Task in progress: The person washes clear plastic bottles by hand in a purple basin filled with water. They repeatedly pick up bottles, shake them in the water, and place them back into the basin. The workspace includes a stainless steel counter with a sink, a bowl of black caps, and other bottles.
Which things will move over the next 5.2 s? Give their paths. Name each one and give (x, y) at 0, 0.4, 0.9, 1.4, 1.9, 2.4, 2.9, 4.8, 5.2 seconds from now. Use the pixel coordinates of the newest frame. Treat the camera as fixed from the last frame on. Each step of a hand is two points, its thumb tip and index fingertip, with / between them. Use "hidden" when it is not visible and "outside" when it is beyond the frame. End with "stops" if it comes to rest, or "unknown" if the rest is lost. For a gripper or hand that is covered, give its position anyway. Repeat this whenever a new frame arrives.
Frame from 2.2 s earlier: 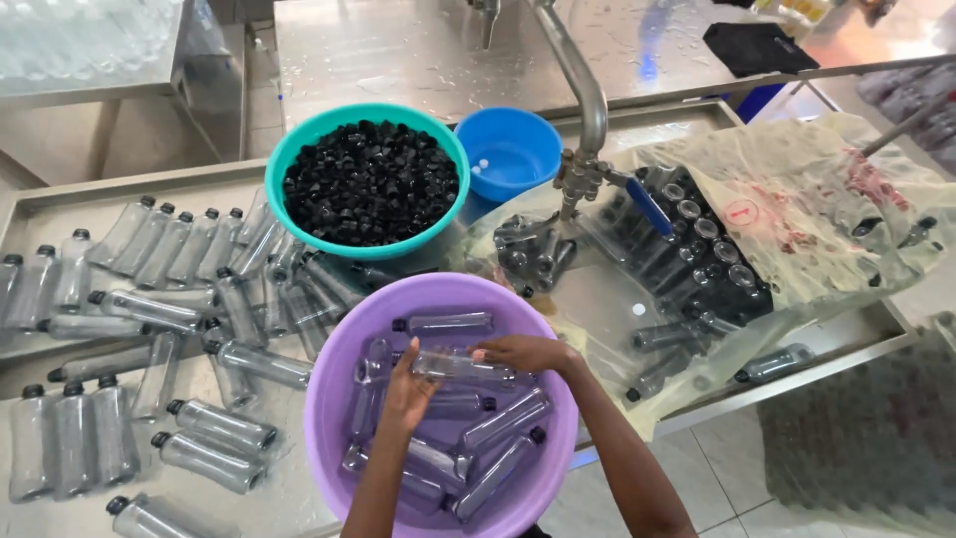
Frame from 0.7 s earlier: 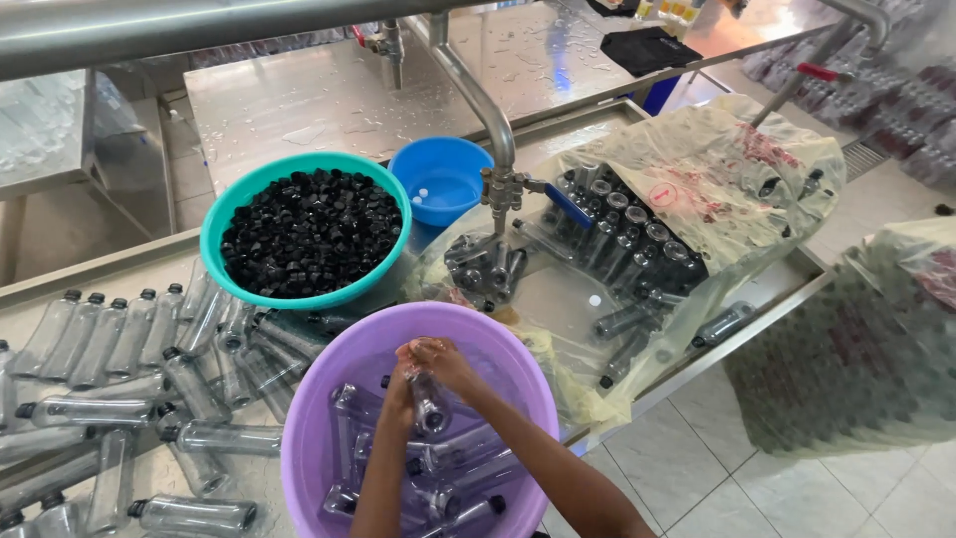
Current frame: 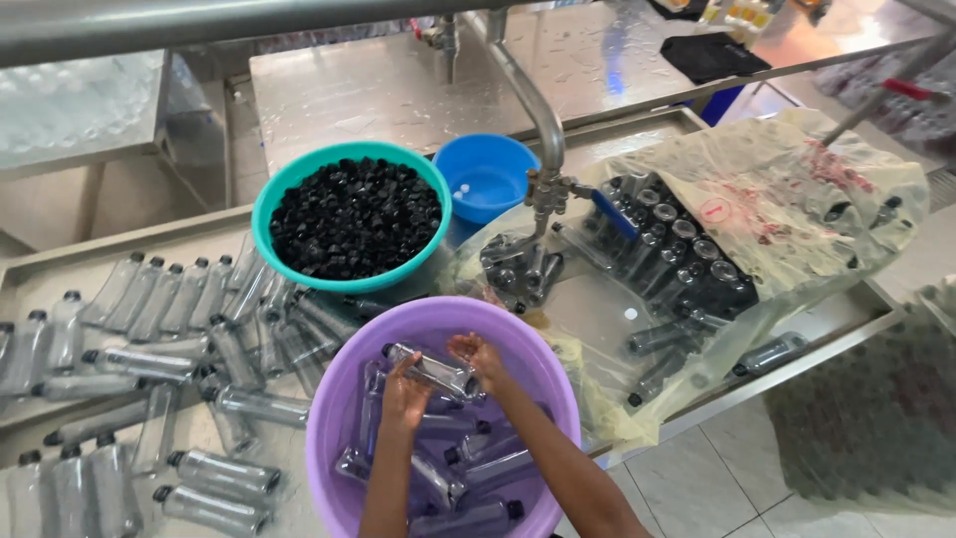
clear plastic bottle with black cap: (435, 372) (398, 378) (425, 354) (449, 361) (421, 353) (397, 362) (413, 347) (396, 378) (413, 369)
left hand: (414, 351)/(417, 349) (382, 353)/(395, 361) (416, 329)/(424, 329) (437, 326)/(465, 347) (422, 339)/(432, 342) (413, 363)/(419, 358) (413, 365)/(425, 335) (394, 367)/(401, 377) (395, 351)/(416, 350)
right hand: (468, 331)/(451, 335) (472, 348)/(465, 343) (432, 325)/(418, 328) (451, 384)/(443, 362) (465, 337)/(453, 338) (472, 366)/(471, 362) (439, 343)/(430, 341) (457, 334)/(443, 330) (417, 322)/(411, 326)

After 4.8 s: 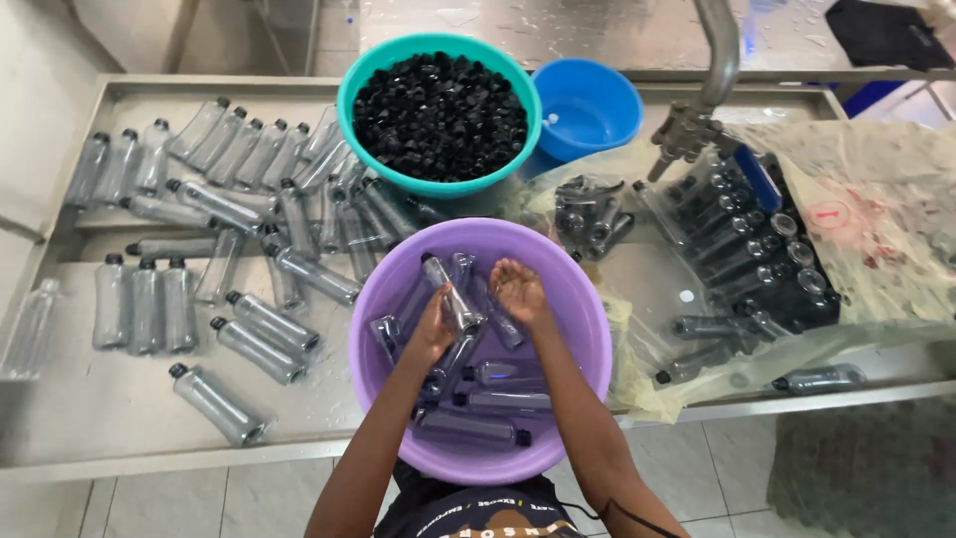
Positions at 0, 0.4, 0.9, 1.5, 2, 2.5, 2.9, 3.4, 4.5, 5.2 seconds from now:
clear plastic bottle with black cap: (451, 294) (471, 291) (328, 248) (313, 242) stops
clear plastic bottle with black cap: hidden hidden (515, 293) (511, 281) (516, 288) (521, 298) (524, 298) (524, 297) (548, 281) (531, 335)
left hand: (452, 283)/(455, 295) (458, 268)/(478, 273) (307, 217)/(340, 233) (367, 276)/(344, 256) (367, 304)/(355, 282) (373, 306)/(361, 290) stops
right hand: (516, 268)/(503, 260) (492, 245)/(483, 248) (507, 318)/(537, 300) (498, 292)/(516, 260) (495, 290)/(520, 279) (501, 294)/(527, 282) (505, 293)/(530, 284) (503, 292)/(530, 285) (529, 282)/(565, 232) (541, 281)/(521, 271)

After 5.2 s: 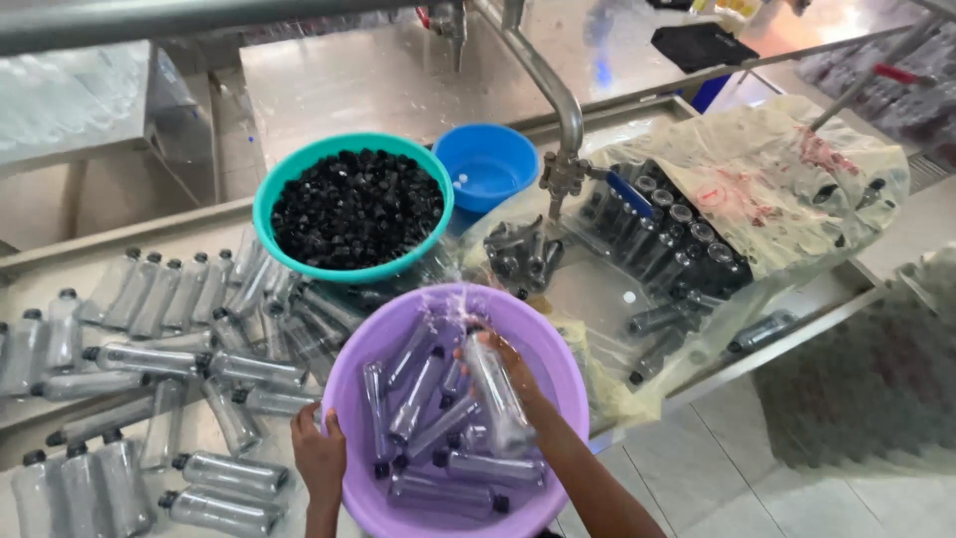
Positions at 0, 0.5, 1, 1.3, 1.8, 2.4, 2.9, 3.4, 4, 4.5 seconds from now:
clear plastic bottle with black cap: (496, 389) (486, 371) (488, 377) (490, 385) (460, 422) (459, 393) (465, 393) (465, 377) (440, 372) (452, 361)
left hand: (329, 410)/(317, 400) (325, 414)/(315, 407) (329, 419)/(317, 412) (337, 412)/(317, 397) (458, 377)/(475, 392) (440, 336)/(462, 352) (427, 341)/(468, 343) (443, 331)/(465, 345) (420, 340)/(431, 344) (447, 335)/(457, 339)
right hand: (488, 335)/(467, 331) (482, 338)/(458, 346) (486, 346)/(469, 353) (490, 335)/(468, 351) (506, 337)/(494, 340) (475, 322)/(463, 320) (461, 333)/(454, 325) (524, 332)/(512, 333) (496, 318)/(492, 316) (521, 346)/(510, 350)

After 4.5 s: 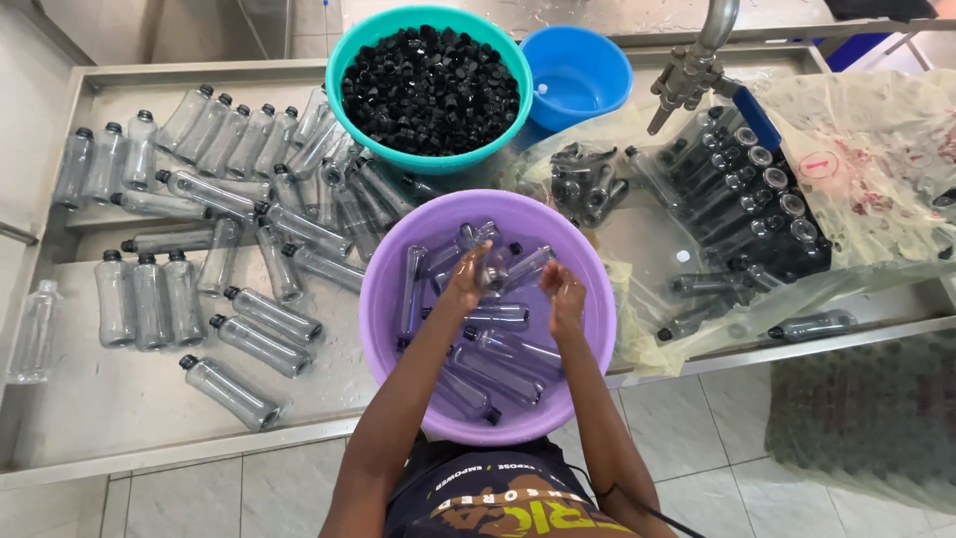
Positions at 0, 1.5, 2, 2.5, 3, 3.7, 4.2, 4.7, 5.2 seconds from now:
clear plastic bottle with black cap: (488, 266) (341, 212) (304, 174) stops
clear plastic bottle with black cap: hidden (520, 272) (513, 280) (492, 285) (492, 284) (532, 308) (515, 308) (516, 278) (458, 248)
left hand: (490, 242)/(498, 248) (326, 191)/(341, 200) (323, 238)/(303, 229) (377, 270)/(355, 249) (376, 271)/(357, 252) (377, 273)/(360, 251) (378, 282)/(361, 261) (405, 289)/(400, 255) (483, 255)/(459, 243)
right hand: (559, 269)/(548, 271) (520, 321)/(533, 303) (496, 299)/(487, 263) (478, 303)/(484, 273) (483, 301)/(490, 261) (529, 252)/(506, 256) (519, 247)/(499, 250) (510, 263)/(499, 258) (527, 283)/(513, 282)

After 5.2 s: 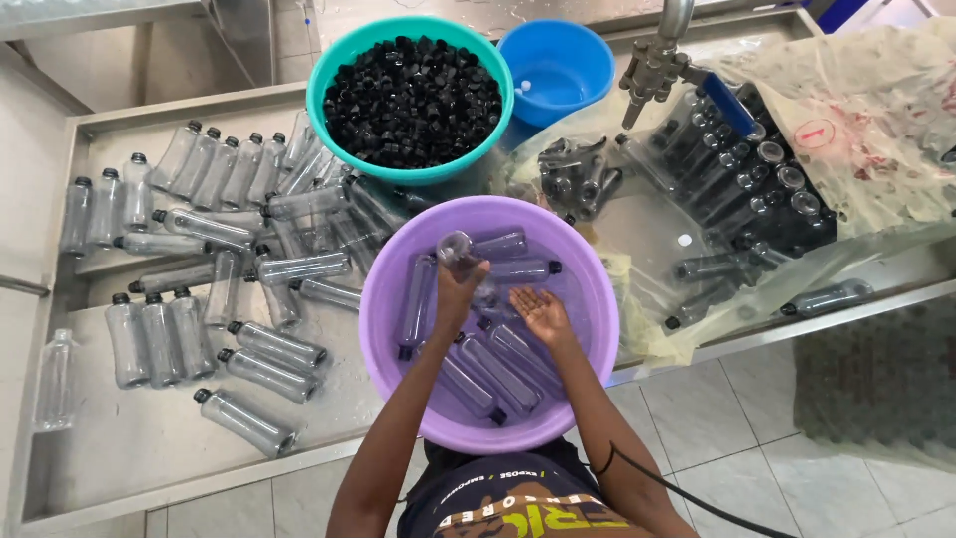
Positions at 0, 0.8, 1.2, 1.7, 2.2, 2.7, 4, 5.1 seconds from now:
clear plastic bottle with black cap: (465, 263) (464, 259) (502, 260) (493, 277) (487, 295) (471, 254) (261, 193) (258, 245)
left hand: (490, 268)/(466, 257) (502, 261)/(491, 252) (525, 260)/(510, 245) (505, 250)/(485, 235) (481, 257)/(490, 261) (494, 253)/(470, 229) (303, 198)/(245, 172) (404, 324)/(403, 308)
right hand: (538, 287)/(524, 286) (483, 232)/(470, 237) (498, 243)/(495, 229) (560, 281)/(553, 280) (510, 253)/(504, 252) (549, 294)/(539, 292) (491, 319)/(509, 284) (448, 315)/(459, 283)

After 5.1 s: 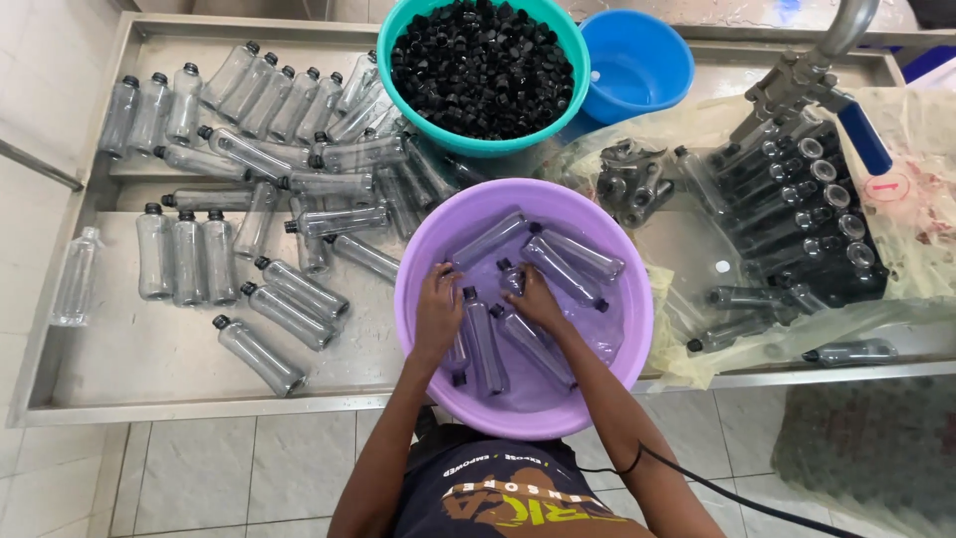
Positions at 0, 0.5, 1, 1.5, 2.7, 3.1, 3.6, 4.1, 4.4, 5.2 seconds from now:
clear plastic bottle with black cap: (521, 291) (566, 308) (564, 284) (556, 308) (521, 323) (509, 289) (499, 254) (531, 279) (527, 257) (259, 226)
clear plastic bottle with black cap: (580, 251) (580, 251) (580, 251) (580, 251) (580, 251) (580, 251) (580, 251) (565, 290) (559, 285) (570, 300)
left hand: (460, 295)/(462, 279) (442, 287)/(446, 276) (438, 289)/(444, 280) (439, 281)/(445, 272) (533, 290)/(538, 304) (508, 265)/(520, 278) (501, 237)/(511, 235) (525, 250)/(539, 264) (515, 231)/(551, 246) (269, 214)/(277, 229)
right hand: (499, 295)/(514, 265) (580, 253)/(581, 242) (573, 258)/(552, 259) (561, 250)/(533, 259) (562, 250)/(552, 254) (553, 280)/(548, 280) (506, 271)/(506, 252) (549, 263)/(576, 247) (542, 263)/(545, 258) (546, 289)/(576, 269)

